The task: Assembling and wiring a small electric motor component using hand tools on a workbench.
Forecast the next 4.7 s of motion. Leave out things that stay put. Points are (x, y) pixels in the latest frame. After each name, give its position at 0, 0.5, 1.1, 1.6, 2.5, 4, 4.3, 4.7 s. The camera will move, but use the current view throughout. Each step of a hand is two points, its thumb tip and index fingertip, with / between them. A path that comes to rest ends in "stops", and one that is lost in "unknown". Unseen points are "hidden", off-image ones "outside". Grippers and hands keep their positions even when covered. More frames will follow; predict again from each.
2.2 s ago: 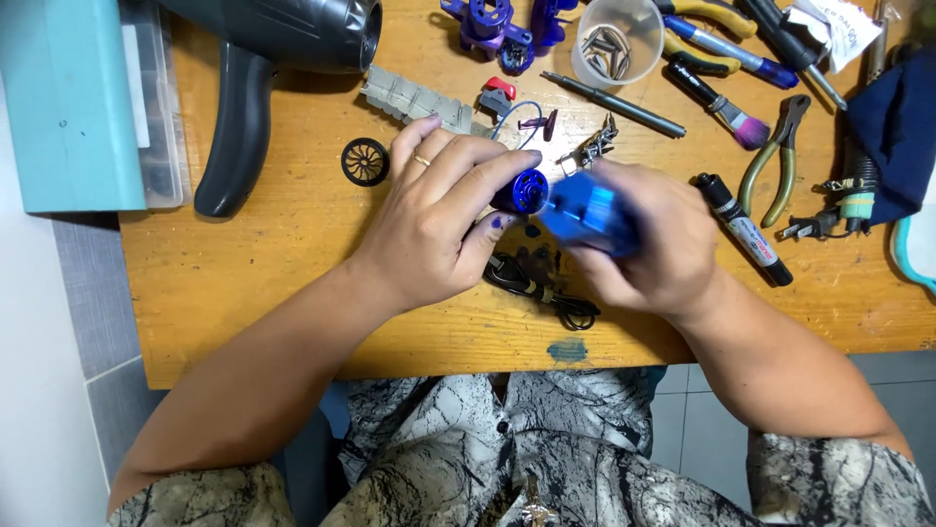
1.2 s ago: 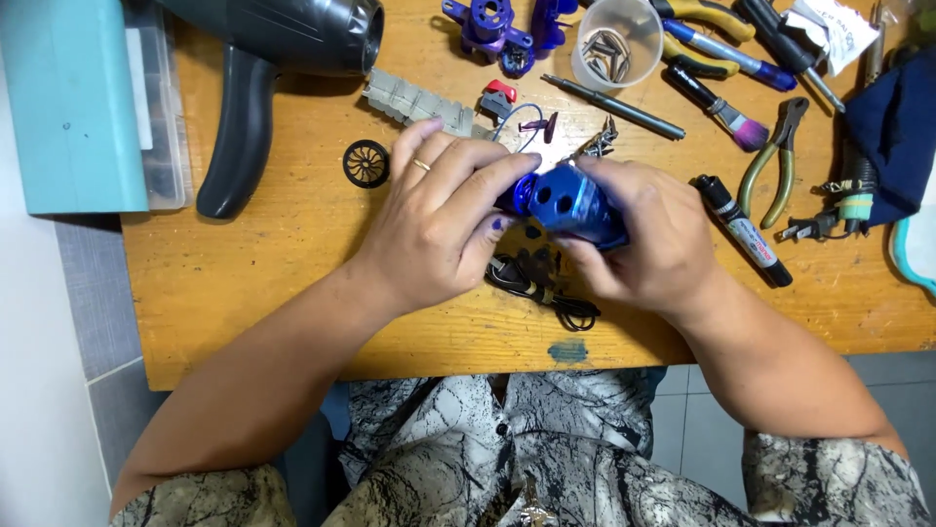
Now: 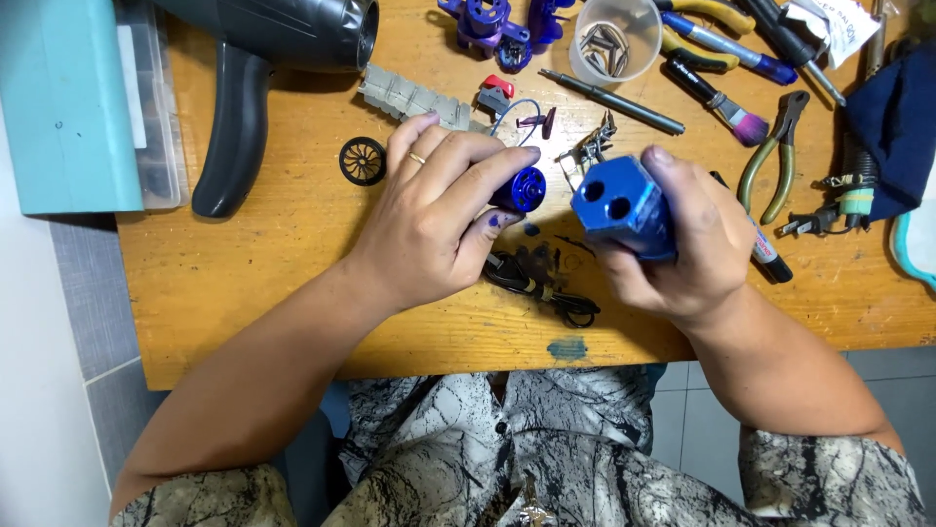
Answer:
small blue cylindrical motor: (522, 189) (523, 193) (522, 192) (526, 194) (509, 171) (500, 231) (510, 260) (502, 247)
blue metal cylinder with hexagonal ends: (624, 208) (619, 211) (580, 204) (675, 121) (647, 149) stops
left hand: (482, 215)/(524, 161) (483, 218)/(525, 165) (489, 212)/(524, 164) (523, 229)/(521, 152) (507, 190)/(506, 123) (488, 211)/(523, 232) (505, 272)/(534, 259) (500, 261)/(529, 243)
right hand: (600, 245)/(633, 166) (601, 242)/(630, 172) (581, 235)/(608, 162) (649, 151)/(692, 74) (583, 209)/(598, 183) (769, 44)/(770, 18) (810, 52)/(857, 9) (644, 64)/outside

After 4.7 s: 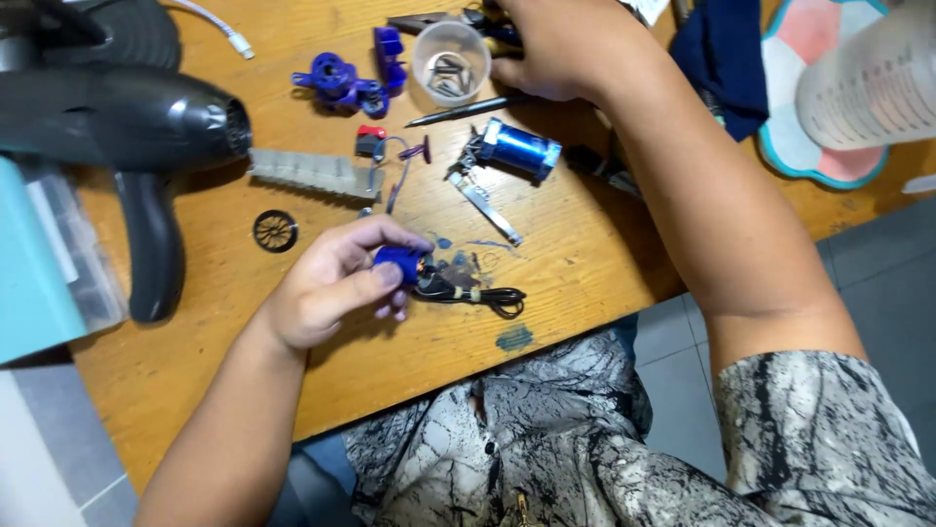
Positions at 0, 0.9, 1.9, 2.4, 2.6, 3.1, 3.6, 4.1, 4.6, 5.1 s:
small blue cylindrical motor: (399, 265) (340, 208) (358, 235) (385, 247) (389, 252) (385, 260) (400, 257) (398, 262) (402, 268) (400, 228)
yellow-handled needle-nose pliers: (483, 26) (423, 181) (421, 219) (444, 229) (446, 233) (448, 237) (441, 241) (443, 245) (444, 252) (456, 211)
left hand: (398, 278)/(425, 254) (329, 227)/(343, 184) (402, 241)/(397, 199) (418, 254)/(405, 216) (422, 258)/(404, 222) (422, 272)/(408, 224) (416, 246)/(397, 244) (420, 247)/(400, 250) (429, 259)/(407, 261) (422, 254)/(379, 194)
right hand: (494, 73)/outside (473, 211)/(483, 193) (455, 245)/(436, 181) (484, 244)/(464, 199) (484, 245)/(463, 204) (487, 239)/(467, 201) (478, 244)/(462, 204) (480, 246)/(463, 204) (475, 239)/(468, 206) (502, 227)/(481, 182)

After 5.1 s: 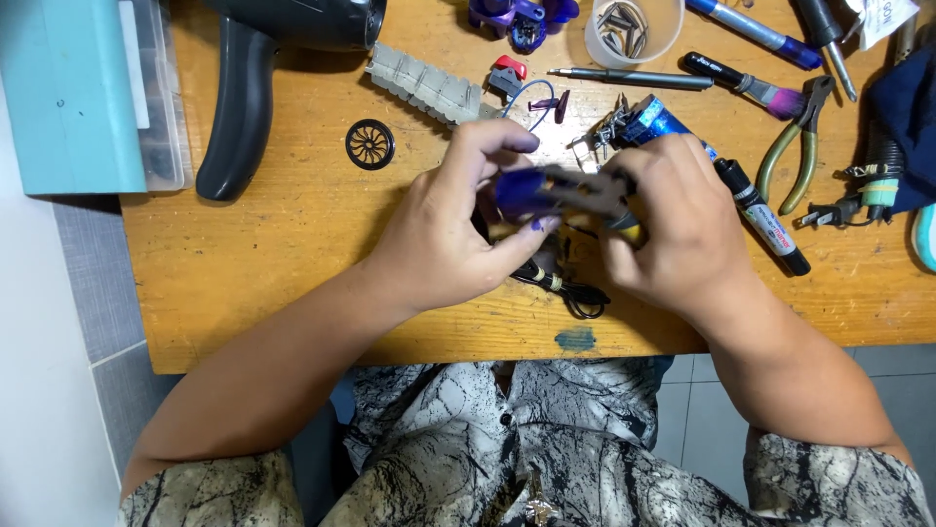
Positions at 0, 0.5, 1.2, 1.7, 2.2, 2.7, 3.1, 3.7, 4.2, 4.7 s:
small blue cylindrical motor: (521, 192) (561, 180) (552, 175) (551, 196) (541, 190) (540, 199) (543, 207) (538, 205) (563, 187) (545, 185)
yellow-handled needle-nose pliers: (600, 196) (608, 207) (606, 203) (611, 205) (614, 201) (605, 203) (616, 209) (620, 213) (616, 207) (601, 204)
left hand: (543, 231)/(528, 149) (545, 219)/(536, 167) (556, 221)/(509, 171) (523, 203)/(502, 237) (549, 221)/(549, 172) (518, 179)/(553, 219) (528, 203)/(564, 204) (535, 218)/(563, 184) (553, 216)/(555, 184) (570, 225)/(517, 168)
right hand: (623, 225)/(623, 170) (585, 253)/(551, 208) (577, 243)/(552, 184) (613, 236)/(601, 189) (630, 229)/(623, 178) (615, 239)/(600, 187) (623, 235)/(629, 183) (635, 234)/(640, 178) (599, 249)/(582, 209) (573, 253)/(551, 217)

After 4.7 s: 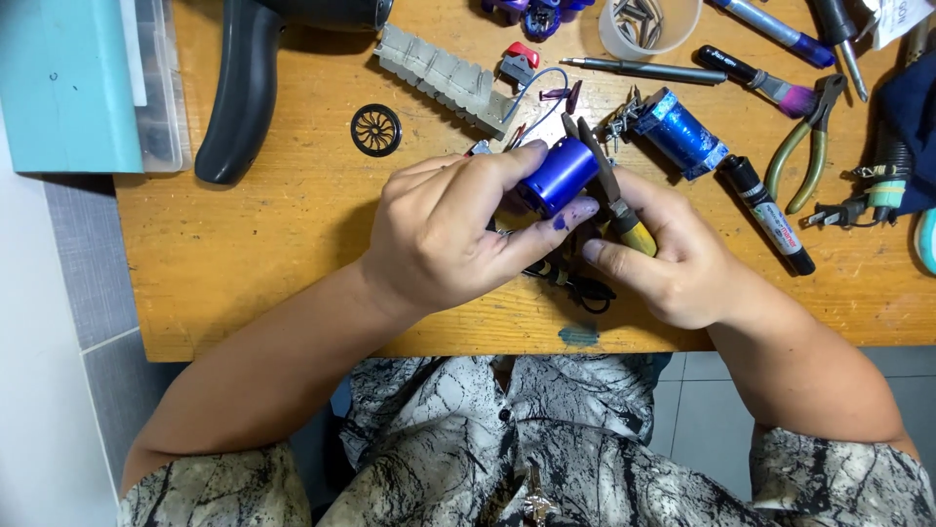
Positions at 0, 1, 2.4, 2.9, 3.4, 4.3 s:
small blue cylindrical motor: (559, 176) (570, 160) (540, 183) (534, 195) (539, 196) (528, 218)
yellow-handled needle-nose pliers: (613, 198) (633, 185) (607, 200) (603, 203) (607, 205) (606, 225)
left hand: (585, 217)/(533, 157) (534, 173)/(524, 200) (557, 196)/(580, 164) (571, 216)/(560, 159) (573, 221)/(564, 168) (548, 240)/(550, 257)
right hand: (583, 246)/(561, 210) (624, 220)/(617, 183) (622, 239)/(610, 178) (618, 238)/(606, 188) (621, 242)/(611, 186) (614, 243)/(608, 198)

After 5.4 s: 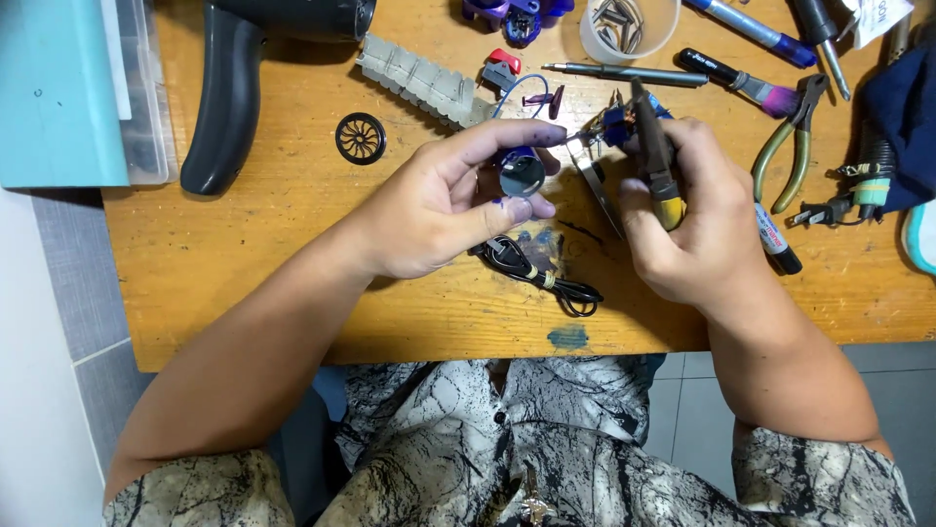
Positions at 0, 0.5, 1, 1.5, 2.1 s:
small blue cylindrical motor: (519, 171) (485, 175) (481, 171) (496, 166) (524, 194)
yellow-handled needle-nose pliers: (657, 161) (635, 171) (738, 126) (754, 126) (694, 101)
small motor rotor with metal shaft: (611, 129) (581, 148) (565, 161) (533, 179) hidden
left hand: (530, 209)/(556, 133) (535, 185)/(541, 160) (527, 182)/(533, 170) (522, 192)/(545, 111) (538, 206)/(554, 155)
right hand: (635, 185)/(640, 143) (638, 199)/(636, 130) (698, 149)/(800, 40) (696, 152)/(754, 50) (678, 143)/(696, 91)

